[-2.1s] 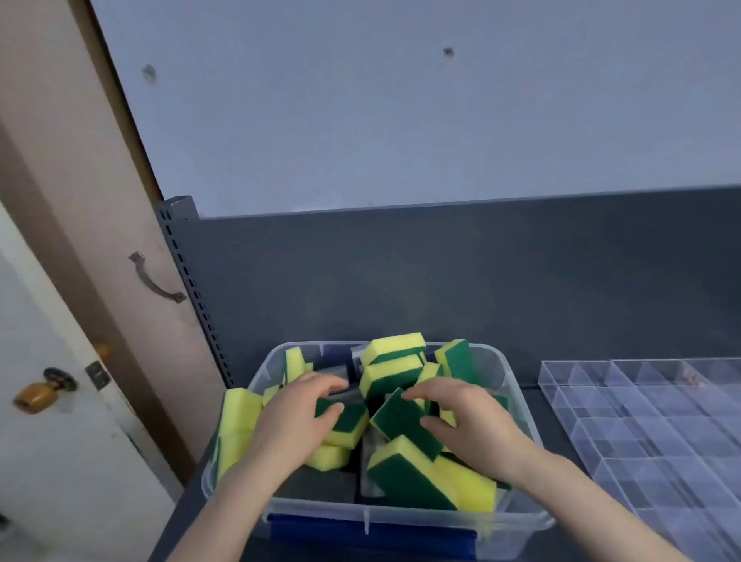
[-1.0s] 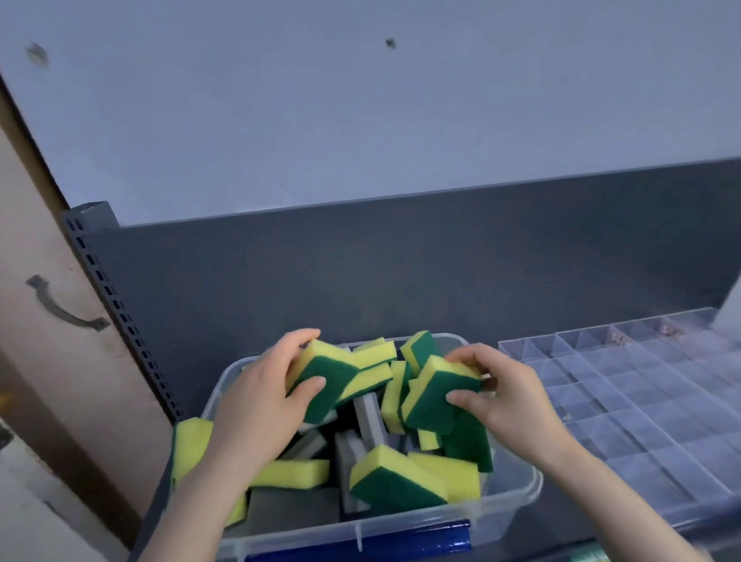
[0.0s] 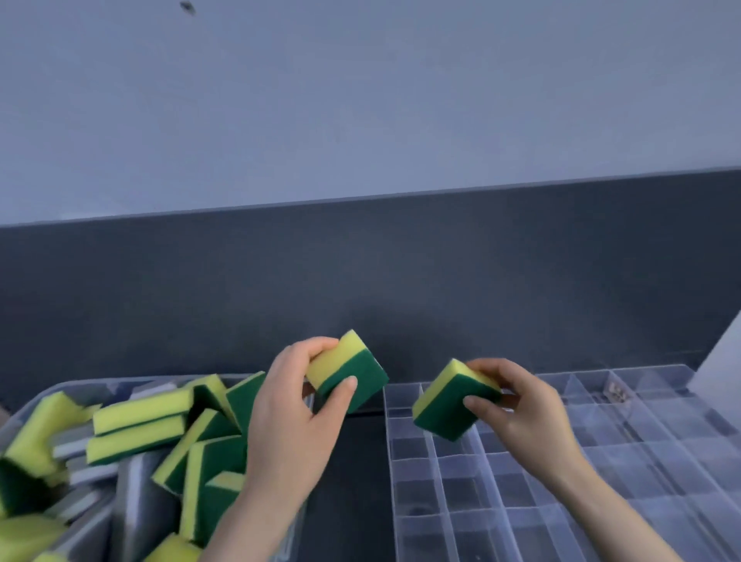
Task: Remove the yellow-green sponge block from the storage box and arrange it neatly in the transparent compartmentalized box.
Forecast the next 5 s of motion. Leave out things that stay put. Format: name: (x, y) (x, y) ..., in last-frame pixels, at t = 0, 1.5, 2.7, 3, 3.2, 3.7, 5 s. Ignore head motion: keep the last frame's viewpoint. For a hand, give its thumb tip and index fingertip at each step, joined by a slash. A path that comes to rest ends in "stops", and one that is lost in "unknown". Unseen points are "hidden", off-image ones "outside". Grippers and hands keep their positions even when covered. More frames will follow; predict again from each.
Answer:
yellow-green sponge: (347, 372) (411, 403) stops
yellow-green sponge: (211, 473) (211, 473) (211, 473) (211, 473) (211, 473) (218, 480) (389, 414)
yellow-green sponge: (222, 504) (222, 504) (222, 504) (222, 504) (245, 522) (248, 520) (472, 427)
left hand: (351, 382)/(342, 350) (406, 405)/(415, 382) (273, 446)/(267, 415) (144, 463)/(144, 430) (169, 446)/(174, 420) (214, 458)/(208, 449) (376, 431)/(377, 396)
right hand: (468, 402)/(464, 373) (457, 402)/(443, 395) (356, 459)/(339, 428) (281, 474)/(261, 441) (228, 494)/(215, 453) (226, 522)/(205, 480) (486, 443)/(487, 396)

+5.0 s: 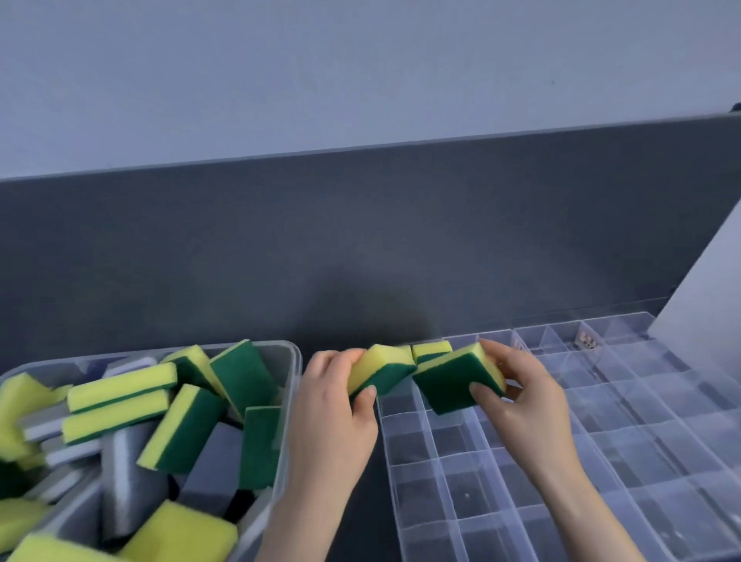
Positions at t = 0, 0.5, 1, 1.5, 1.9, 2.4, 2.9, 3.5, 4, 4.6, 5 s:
yellow-green sponge: (380, 370) (388, 383) (403, 393) stops
yellow-green sponge: (459, 378) (461, 373) (444, 387) (436, 394) (442, 390) stops
yellow-green sponge: (182, 429) (182, 429) (182, 429) (182, 429) (182, 429) (182, 429) (182, 429) (188, 443) (169, 462) (248, 388) (356, 367)
yellow-green sponge: (243, 377) (243, 377) (243, 377) (243, 377) (243, 377) (243, 377) (243, 377) (241, 388) (243, 388) (328, 362) (441, 342)
left hand: (368, 386)/(368, 352) (379, 397)/(376, 365) (383, 387)/(405, 361) (390, 398)/(407, 371) (401, 396)/(400, 350) (323, 404)/(319, 370) (158, 384)/(167, 356) (183, 415)/(194, 404) (167, 449)/(162, 423) (250, 388)/(243, 329) (364, 366)/(359, 323)
right hand: (474, 389)/(474, 345) (472, 386)/(477, 359) (457, 378)/(435, 362) (451, 390)/(426, 380) (448, 390)/(435, 356) (400, 406)/(383, 382) (279, 369)/(252, 352) (251, 373)/(227, 358) (247, 392)/(237, 361) (332, 369)/(334, 337) (455, 350)/(455, 322)

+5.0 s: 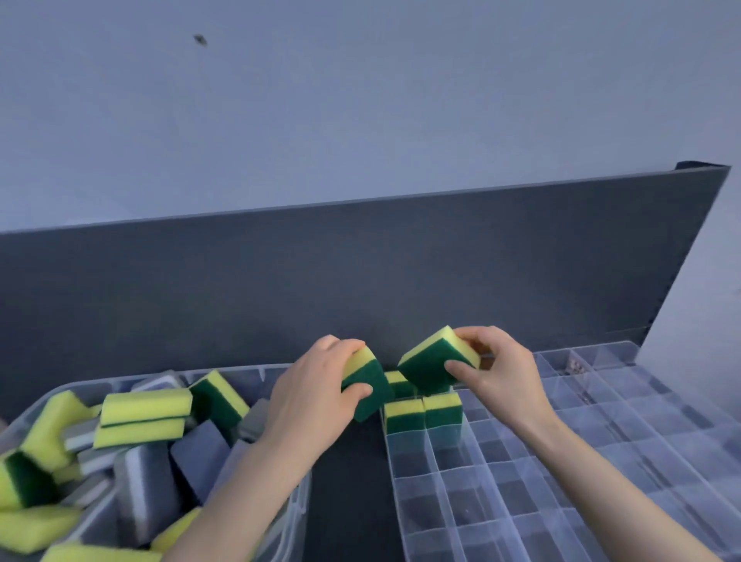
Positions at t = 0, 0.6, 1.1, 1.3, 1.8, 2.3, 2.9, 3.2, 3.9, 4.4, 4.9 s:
yellow-green sponge: (365, 381) (403, 431) (411, 448) (417, 452) (416, 461) (417, 455) stops
yellow-green sponge: (438, 360) (473, 420) (469, 436) (462, 442) (452, 455) (460, 448) stops
yellow-green sponge: (139, 432) (139, 432) (139, 432) (139, 432) (139, 432) (139, 432) (139, 432) (139, 432) (139, 432) (181, 427) (176, 408)
yellow-green sponge: (146, 406) (146, 406) (146, 406) (146, 406) (146, 406) (146, 406) (146, 406) (146, 406) (139, 406) (201, 382) (247, 375)
left hand: (372, 378)/(368, 341) (409, 440)/(404, 412) (413, 451)/(415, 420) (419, 449)/(421, 417) (419, 462)/(424, 432) (427, 445)/(416, 399) (275, 476)/(268, 440) (110, 474)/(114, 437) (95, 442)/(109, 405) (155, 436)/(153, 404) (164, 420)/(156, 399)
right hand: (449, 365)/(448, 340) (485, 425)/(477, 395) (480, 439)/(464, 412) (467, 436)/(448, 410) (461, 451)/(442, 438) (462, 444)/(448, 403) (351, 460)/(330, 431) (248, 446)/(222, 425) (122, 426)/(123, 391) (193, 383)/(197, 362) (247, 371)/(249, 350)

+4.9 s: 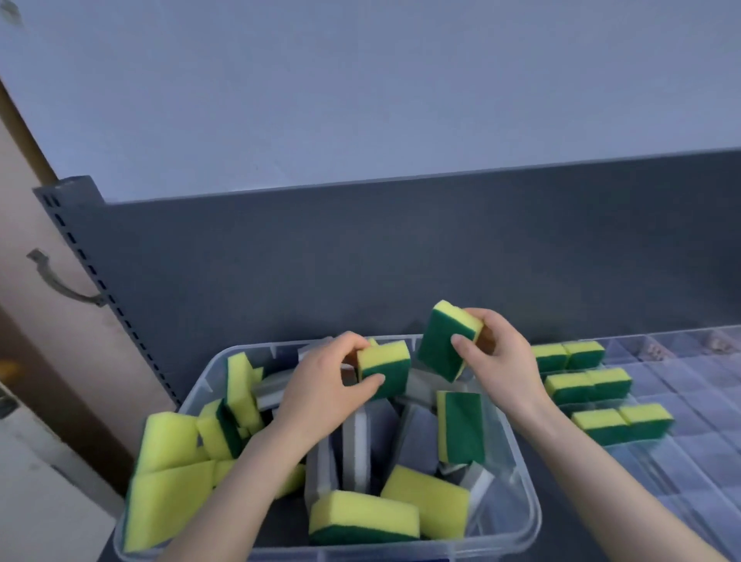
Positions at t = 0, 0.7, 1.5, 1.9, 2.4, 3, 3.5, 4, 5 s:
yellow-green sponge: (383, 369) (483, 354) (618, 423) (633, 457) (620, 473) (638, 478) stops
yellow-green sponge: (448, 340) (572, 356) (707, 417) (701, 451) (685, 475) (693, 473) hidden hidden (690, 475)
yellow-green sponge: (289, 479) (289, 479) (289, 479) (289, 479) (289, 479) (289, 479) (289, 479) (289, 479) (281, 431)
yellow-green sponge: (364, 518) (364, 518) (364, 518) (364, 518) (364, 518) (364, 518) (364, 518) (364, 518) (371, 489)
left hand: (382, 380)/(371, 359) (482, 356)/(477, 327) (621, 425)/(613, 393) (636, 465)/(648, 421) (638, 479)/(633, 447) (659, 485)/(628, 427) (566, 461)/(550, 423) (304, 473)/(306, 432) (279, 444)/(293, 409)
right hand: (455, 335)/(457, 314) (583, 357)/(585, 323) (720, 419)/(719, 390) (711, 461)/(706, 428) (691, 474)/(664, 444) (704, 475)/(671, 427) (614, 435)/(596, 410) (436, 459)/(411, 434) (359, 476)/(346, 434)

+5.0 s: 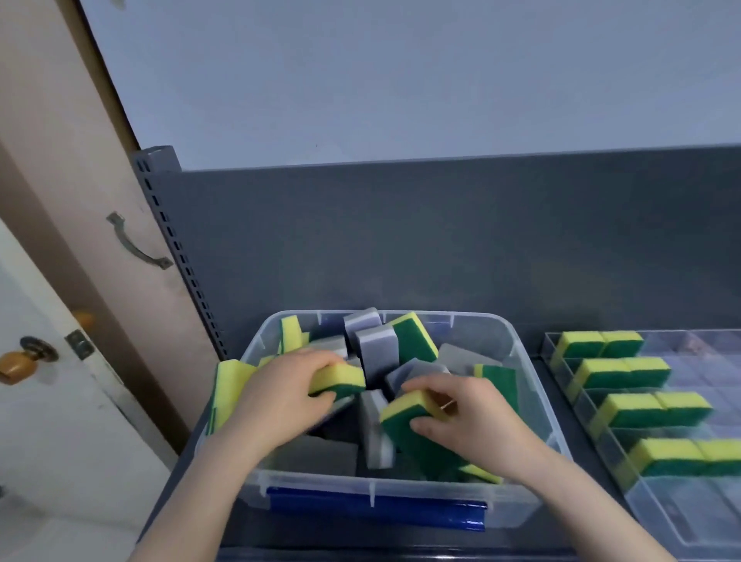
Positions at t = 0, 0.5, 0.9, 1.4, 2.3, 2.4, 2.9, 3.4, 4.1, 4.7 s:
yellow-green sponge: (337, 380) (430, 357) (584, 377) (675, 436) (676, 511) (672, 512) (674, 514) (681, 519) stops
yellow-green sponge: (419, 433) (530, 397) (706, 410) outside outside outside outside outside stops
yellow-green sponge: (480, 473) (480, 473) (480, 473) (480, 473) (480, 473) (480, 473) (480, 473) (480, 473) (480, 473) (483, 450)
yellow-green sponge: (498, 385) (498, 385) (498, 385) (498, 385) (498, 385) (498, 385) (498, 385) (498, 385) (501, 397) (488, 406)
left hand: (334, 392)/(347, 362) (429, 348)/(425, 315) (592, 376)/(591, 346) (700, 444)/(698, 401) (732, 523)/(724, 485) (733, 528)/(722, 491) outside/(719, 481) (697, 484)/(675, 440) (469, 430)/(483, 412) (477, 474)/(465, 449)
right hand: (408, 422)/(397, 386) (533, 382)/(536, 346) (705, 405)/(716, 363) outside outside outside outside (738, 467)/(726, 434) (504, 370)/(483, 346) (501, 383)/(481, 368)

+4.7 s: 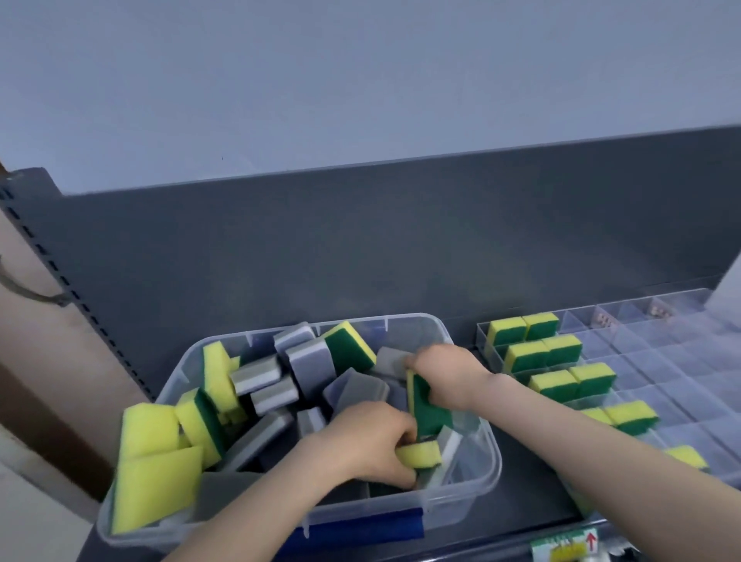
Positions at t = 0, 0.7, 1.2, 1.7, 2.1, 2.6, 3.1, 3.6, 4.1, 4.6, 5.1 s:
yellow-green sponge: (418, 454) (417, 372) (539, 319) (596, 278) (583, 297) (573, 318) (569, 323) (573, 319) (573, 319) (573, 319) hidden
yellow-green sponge: (426, 406) (486, 363) (604, 318) (638, 286) (623, 300) (608, 308) (597, 316) (610, 310) (610, 310) hidden hidden
left hand: (413, 480)/(401, 455) (421, 366)/(414, 335) (543, 316)/(543, 281) (602, 282)/(599, 263) (587, 301)/(583, 284) (576, 319)/(571, 302) (571, 324)/(565, 305) (589, 307)/(572, 285) (524, 342)/(504, 321) (368, 372)/(355, 351) (200, 352)/(215, 335)
right hand: (434, 382)/(415, 370) (490, 368)/(502, 342) (612, 321)/(619, 301) (651, 291)/(646, 267) (633, 305)/(626, 284) (613, 305)/(591, 294) (608, 315)/(597, 316) (619, 295)/(598, 278) (559, 322)/(536, 305) (434, 352)/(409, 341) (356, 339)/(329, 326)

